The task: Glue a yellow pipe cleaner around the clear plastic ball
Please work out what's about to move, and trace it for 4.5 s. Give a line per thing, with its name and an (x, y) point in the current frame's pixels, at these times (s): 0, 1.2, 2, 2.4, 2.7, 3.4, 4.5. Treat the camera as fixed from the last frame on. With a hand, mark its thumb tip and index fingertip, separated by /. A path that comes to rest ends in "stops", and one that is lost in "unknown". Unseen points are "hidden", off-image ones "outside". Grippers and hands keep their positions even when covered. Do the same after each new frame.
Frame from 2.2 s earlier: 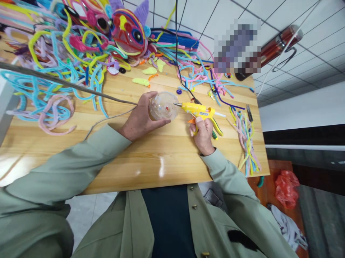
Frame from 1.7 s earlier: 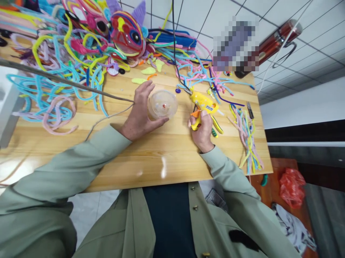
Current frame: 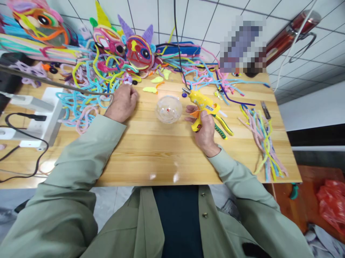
left hand: (143, 93)/(134, 96) (165, 107)/(167, 109) (163, 108)/(164, 108) (164, 111)/(165, 111) (166, 112)/(166, 112) (156, 92)/(153, 94) (169, 109)/(158, 110)
right hand: (202, 109)/(191, 108) (198, 110)/(186, 109) (198, 111)/(185, 111) (199, 111)/(186, 110) (199, 111)/(187, 111) (204, 110)/(190, 110) (206, 111)/(197, 123)

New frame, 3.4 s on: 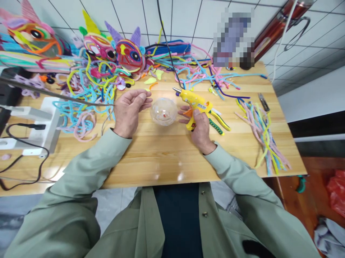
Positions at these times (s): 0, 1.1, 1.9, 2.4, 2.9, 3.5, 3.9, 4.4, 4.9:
yellow hot glue gun: (195, 101) (198, 101) (189, 108) (190, 108) (190, 108) (192, 106) (191, 109) stops
left hand: (147, 93)/(145, 95) (160, 109)/(151, 111) (164, 115)/(160, 114) (163, 116)/(162, 116) (160, 111)/(157, 110) (161, 112)/(160, 111) (161, 112)/(159, 113) (163, 113)/(164, 115) (163, 113)/(162, 115)
right hand: (195, 107)/(184, 108) (197, 108)/(191, 121) (189, 113)/(192, 126) (189, 113)/(193, 126) (190, 112)/(193, 125) (191, 111)/(194, 124) (191, 113)/(195, 128) stops

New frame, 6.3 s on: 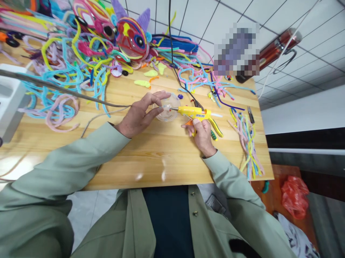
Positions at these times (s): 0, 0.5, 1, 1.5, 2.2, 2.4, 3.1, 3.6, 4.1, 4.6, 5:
left hand: (165, 111)/(159, 109) (171, 113)/(166, 105) (168, 107)/(161, 104) (163, 103)/(157, 103) (164, 111)/(158, 101) (165, 109)/(157, 103) (166, 106)/(155, 102) (162, 103)/(157, 102) (161, 100)/(158, 102) (164, 108)/(165, 102) (160, 108)/(161, 105)

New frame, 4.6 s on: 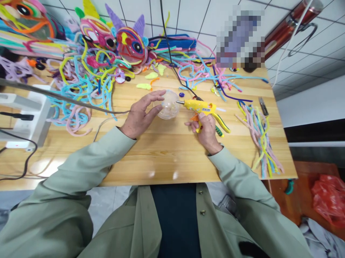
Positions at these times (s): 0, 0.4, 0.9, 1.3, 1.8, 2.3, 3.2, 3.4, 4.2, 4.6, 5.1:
right hand: (201, 111)/(199, 124) (198, 113)/(198, 127) (193, 112)/(193, 126) (193, 111)/(194, 124) (193, 111)/(194, 126) (192, 112)/(193, 127) (191, 113)/(194, 127) (192, 113)/(194, 128) (192, 113)/(193, 129) (192, 114)/(193, 129) (194, 113)/(194, 126)

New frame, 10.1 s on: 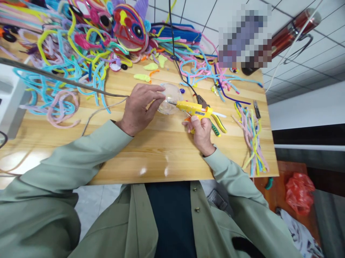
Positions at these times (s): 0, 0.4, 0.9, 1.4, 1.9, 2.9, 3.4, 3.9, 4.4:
yellow hot glue gun: (193, 109) (194, 108) (193, 109) (192, 110) (201, 104) (198, 100) (197, 98) stops
left hand: (163, 99)/(163, 99) (163, 99)/(163, 99) (163, 98)/(163, 99) (158, 98)/(163, 95) (163, 102)/(167, 95) (155, 94)/(154, 91) (158, 95)/(158, 89) (147, 85)/(150, 91) (156, 91)/(154, 93)
right hand: (193, 114)/(190, 129) (194, 114)/(190, 130) (194, 114)/(190, 130) (193, 114)/(190, 130) (205, 108)/(196, 121) unknown

